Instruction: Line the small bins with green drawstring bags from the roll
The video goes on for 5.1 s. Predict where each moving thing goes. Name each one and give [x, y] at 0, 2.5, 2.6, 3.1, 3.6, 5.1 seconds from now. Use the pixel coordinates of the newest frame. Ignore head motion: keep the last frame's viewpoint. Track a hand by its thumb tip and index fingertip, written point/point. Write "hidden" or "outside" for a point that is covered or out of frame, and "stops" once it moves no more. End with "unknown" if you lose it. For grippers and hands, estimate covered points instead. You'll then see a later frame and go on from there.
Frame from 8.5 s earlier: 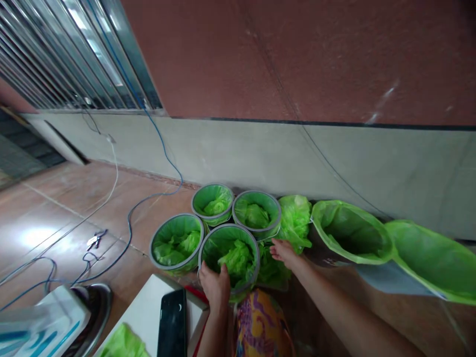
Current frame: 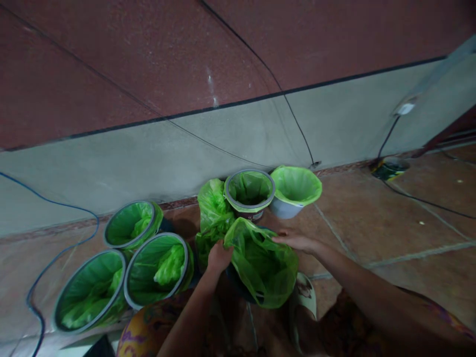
left hand: [230, 248]/[228, 248] [251, 280]/[254, 278] [255, 284]/[259, 278] [257, 275]/[263, 272] [252, 269]/[255, 268] [235, 258]/[239, 263]
right hand: [272, 242]/[273, 244] [250, 253]/[249, 251] [250, 253]/[250, 249] [253, 240]/[251, 235] [253, 248]/[248, 252] [275, 250]/[274, 254]

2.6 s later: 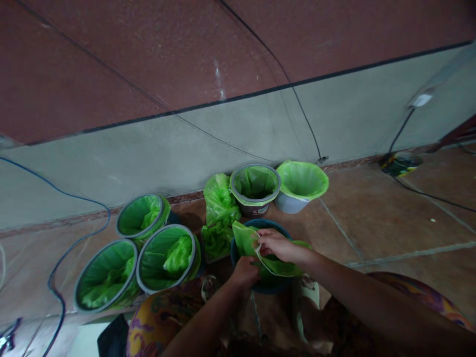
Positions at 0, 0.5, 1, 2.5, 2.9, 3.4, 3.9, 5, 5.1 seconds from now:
left hand: [260, 273]/[264, 268] [262, 264]/[268, 262] [258, 258]/[261, 258] [242, 248]/[245, 253] [243, 227]/[245, 234] [257, 234]/[257, 228] [247, 199]/[256, 204] [259, 220]/[262, 225] [264, 223]/[266, 229]
right hand: [256, 243]/[256, 240] [259, 231]/[257, 227] [258, 239]/[254, 243] [280, 242]/[279, 247] [275, 220]/[271, 219] [275, 230]/[268, 230] [276, 190]/[275, 191] [269, 182]/[264, 183] [267, 182]/[260, 184]

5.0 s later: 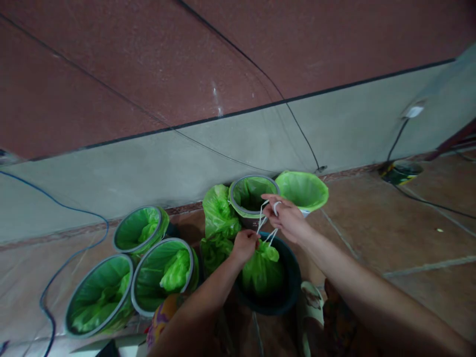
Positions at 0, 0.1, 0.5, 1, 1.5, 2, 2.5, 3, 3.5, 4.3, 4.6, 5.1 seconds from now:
left hand: [258, 235]/[261, 241] [263, 239]/[266, 245] [268, 241]/[269, 250] [258, 236]/[260, 237] [257, 240]/[263, 241] [251, 232]/[255, 232] [250, 232]/[253, 236] [243, 234]/[245, 241] [248, 224]/[245, 237] [257, 230]/[258, 233] [256, 229]/[254, 234] [254, 232]/[251, 233]
right hand: [267, 198]/[262, 198] [264, 199]/[258, 199] [257, 215]/[254, 211] [266, 247]/[271, 250] [258, 232]/[254, 236] [254, 237]/[251, 239] [264, 227]/[262, 231] [276, 226]/[277, 231] [256, 218]/[262, 226] [251, 216]/[251, 224] [249, 231]/[252, 230] [256, 241]/[252, 230]

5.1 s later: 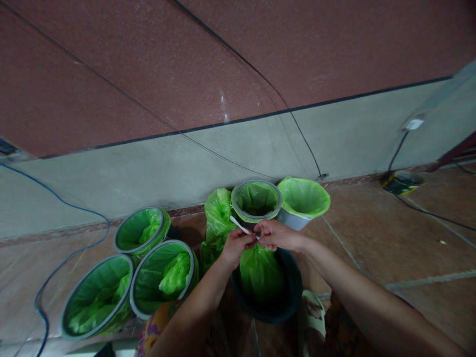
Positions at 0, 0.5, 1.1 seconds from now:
right hand: [259, 245]/[255, 235] [262, 251]/[253, 239] [257, 235]/[257, 242]

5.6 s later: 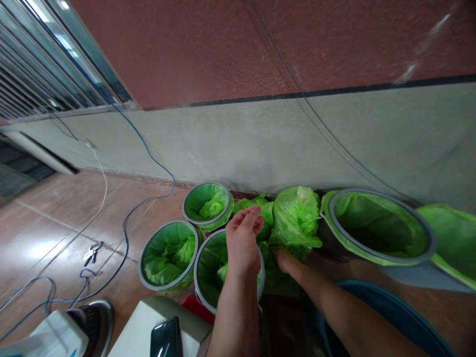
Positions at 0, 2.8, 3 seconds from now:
empty green drawstring bag: [277, 266] outside outside
left hand: [259, 207]/[257, 210] outside outside

